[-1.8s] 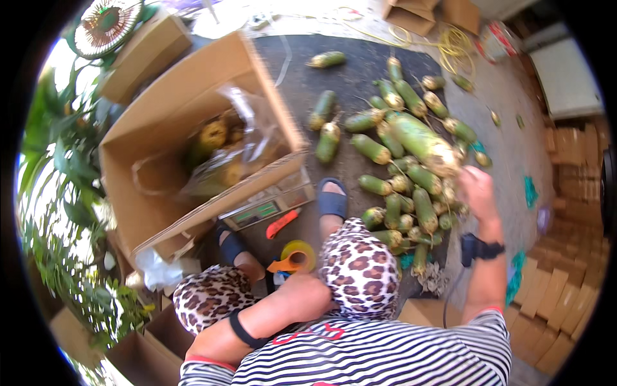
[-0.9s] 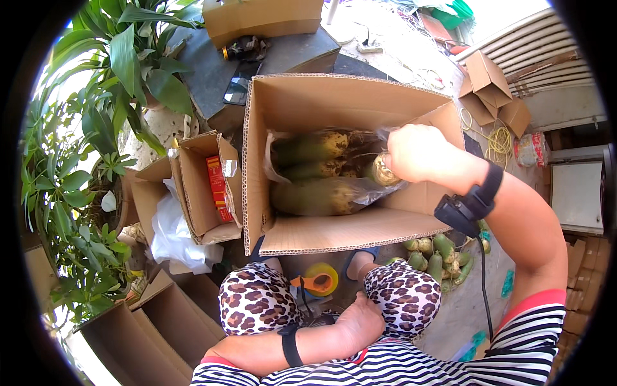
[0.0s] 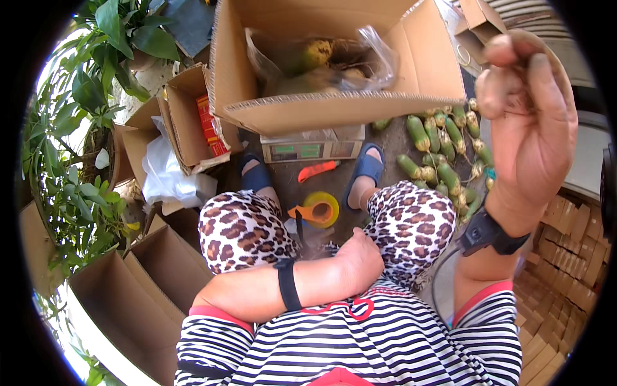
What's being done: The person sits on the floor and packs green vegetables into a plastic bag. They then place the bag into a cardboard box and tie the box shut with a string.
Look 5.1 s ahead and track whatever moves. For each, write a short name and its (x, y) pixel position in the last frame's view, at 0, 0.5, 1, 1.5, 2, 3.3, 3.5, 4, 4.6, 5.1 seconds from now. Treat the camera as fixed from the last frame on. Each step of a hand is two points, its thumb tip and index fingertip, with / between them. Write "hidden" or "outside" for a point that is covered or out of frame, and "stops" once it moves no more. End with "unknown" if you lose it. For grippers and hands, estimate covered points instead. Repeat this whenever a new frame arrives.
clear plastic bag: (326, 66) (326, 66) (326, 66) (326, 66) (360, 97) (384, 118) (384, 118) (379, 120) (377, 118) (390, 121)
left hand: (367, 267)/(364, 261) (366, 264)/(356, 256) (362, 261)/(352, 254) (375, 159)/(377, 146) (306, 103)/(306, 98) (332, 87)/(312, 78) (312, 98)/(308, 87) (302, 107)/(296, 98) (307, 67)/(295, 56) (377, 81)/(362, 92)
right hand: (544, 75)/(507, 38) (470, 95)/(465, 93) (447, 86)/(445, 91) (489, 65)/(473, 56) (396, 81)/(397, 74) (460, 127)/(460, 133) (464, 136)/(467, 141) (462, 119)/(458, 127) (449, 122)/(447, 130) (460, 94)/(448, 101)

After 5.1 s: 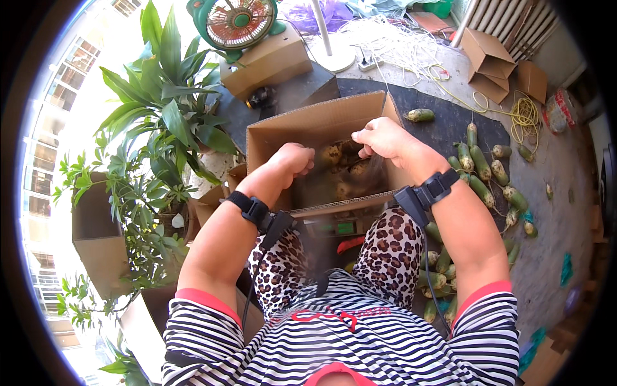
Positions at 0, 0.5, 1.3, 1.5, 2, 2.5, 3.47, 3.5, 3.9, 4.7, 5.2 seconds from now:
clear plastic bag: (342, 174) (335, 178) (329, 180) (327, 175) (323, 186) (333, 183) (337, 182) (338, 181) stops
left hand: (316, 152)/(314, 161) (329, 155)/(329, 162) (320, 151)/(324, 157) (313, 153)/(316, 157) (323, 160)/(329, 161) (313, 168)/(309, 173) (302, 156)/(303, 152) (302, 155)/(304, 152) (308, 138)/(312, 136) (324, 127)/(333, 136) (332, 132)/(336, 150)
right hand: (356, 138)/(361, 146) (321, 143)/(318, 144) (326, 136)/(324, 148) (321, 134)/(319, 140) (316, 143)/(314, 152) (359, 158)/(363, 162) (358, 193)/(366, 192) (359, 193)/(366, 192) (334, 162)/(340, 166) (338, 145)/(334, 148) (339, 157)/(340, 158)

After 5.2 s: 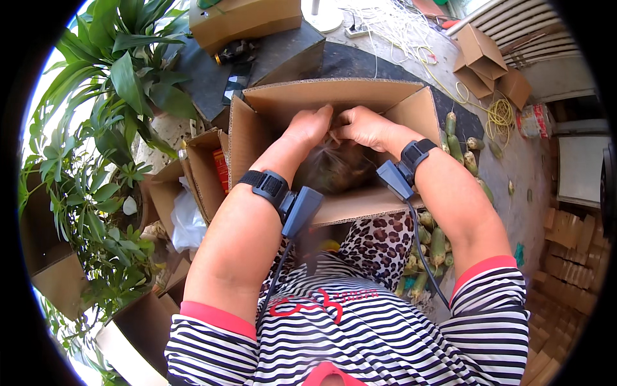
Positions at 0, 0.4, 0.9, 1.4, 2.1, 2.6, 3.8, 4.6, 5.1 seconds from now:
clear plastic bag: (335, 162) (336, 162) (336, 163) (342, 162) (346, 160) (345, 164) (334, 167) (335, 169) (327, 172)
left hand: (331, 108)/(328, 127) (315, 159)/(308, 164) (297, 174)/(299, 175) (312, 166)/(314, 161) (324, 136)/(330, 131) (334, 134)/(335, 130) (325, 131)/(327, 129) (321, 136)/(325, 127) (320, 131)/(325, 127)
right hand: (334, 137)/(333, 138) (363, 142)/(367, 150) (371, 142)/(373, 144) (364, 132)/(356, 122) (365, 127)/(361, 131) (347, 120)/(345, 121) (326, 137)/(330, 130) (335, 136)/(332, 131) (328, 140)/(328, 138)

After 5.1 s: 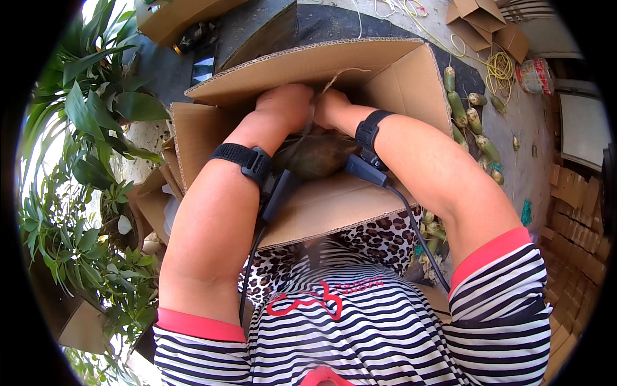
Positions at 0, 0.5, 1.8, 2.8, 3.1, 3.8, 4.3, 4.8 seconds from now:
left hand: (301, 109)/(306, 102) (282, 116)/(287, 109) (301, 116)/(291, 107) (316, 113)/(294, 106) (316, 114)/(298, 114) (309, 119)/(300, 119) (241, 141)/(235, 144) (231, 138)/(227, 142)
right hand: (312, 114)/(313, 112) (313, 137)/(309, 131) (323, 104)/(329, 102) (322, 91)/(321, 97) (322, 93)/(321, 99) (321, 105)/(317, 99) (327, 111)/(322, 103) (305, 128)/(310, 121)

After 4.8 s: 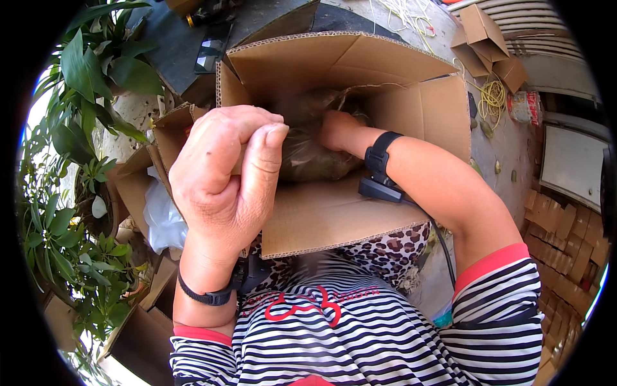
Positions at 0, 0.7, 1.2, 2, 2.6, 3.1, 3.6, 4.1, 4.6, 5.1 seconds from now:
clear plastic bag: (316, 145) (312, 141) (313, 148) (317, 143) (323, 139) (309, 143) (336, 150) (315, 152) (316, 155) (324, 156)
left hand: (281, 127)/(275, 130) (264, 119)/(262, 122) (269, 122)/(265, 122) (271, 128)/(267, 129) (278, 125)/(272, 124) (266, 111)/(264, 108) (328, 147)/(327, 143) (294, 148)/(290, 147) (309, 147)/(298, 154) (310, 151)/(299, 153)
right hand: (315, 129)/(319, 122) (337, 116)/(332, 112) (306, 135)/(302, 133) (336, 115)/(331, 109) (335, 106)/(342, 106) (339, 119)/(328, 114) (333, 124)/(321, 119) (328, 136)/(320, 135) (325, 128)/(320, 125) (334, 133)/(329, 130)

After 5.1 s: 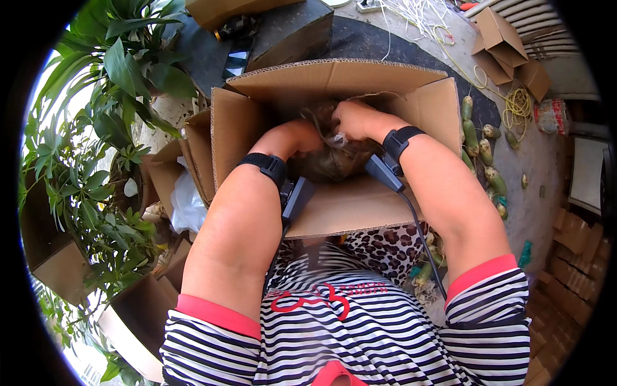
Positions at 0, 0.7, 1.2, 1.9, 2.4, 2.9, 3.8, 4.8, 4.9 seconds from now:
left hand: (321, 150)/(312, 152) (319, 150)/(309, 154) (321, 151)/(313, 153) (318, 149)/(314, 151) (322, 143)/(326, 138) (326, 139)/(325, 138) (319, 128)/(317, 131) stops
right hand: (341, 133)/(338, 131) (340, 146)/(337, 138) (343, 148)/(338, 141) (338, 135)/(334, 133) (342, 134)/(337, 133) (340, 134)/(337, 131) (346, 128)/(340, 127) (374, 142)/(375, 144) (367, 139)/(368, 139)

